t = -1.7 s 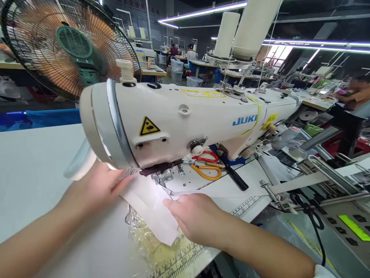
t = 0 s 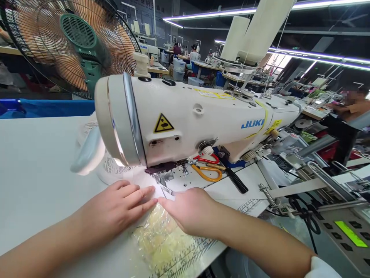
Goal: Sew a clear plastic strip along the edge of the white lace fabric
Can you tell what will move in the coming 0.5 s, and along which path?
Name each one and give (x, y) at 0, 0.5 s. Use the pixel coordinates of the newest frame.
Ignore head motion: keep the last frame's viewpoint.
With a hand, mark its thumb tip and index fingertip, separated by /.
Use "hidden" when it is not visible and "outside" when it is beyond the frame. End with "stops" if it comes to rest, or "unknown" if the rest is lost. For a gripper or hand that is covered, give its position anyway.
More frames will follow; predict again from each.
white lace fabric: (120, 175) (108, 160)
left hand: (136, 203)/(158, 203) (131, 187)/(151, 189)
right hand: (176, 218)/(160, 202) (165, 217)/(156, 191)

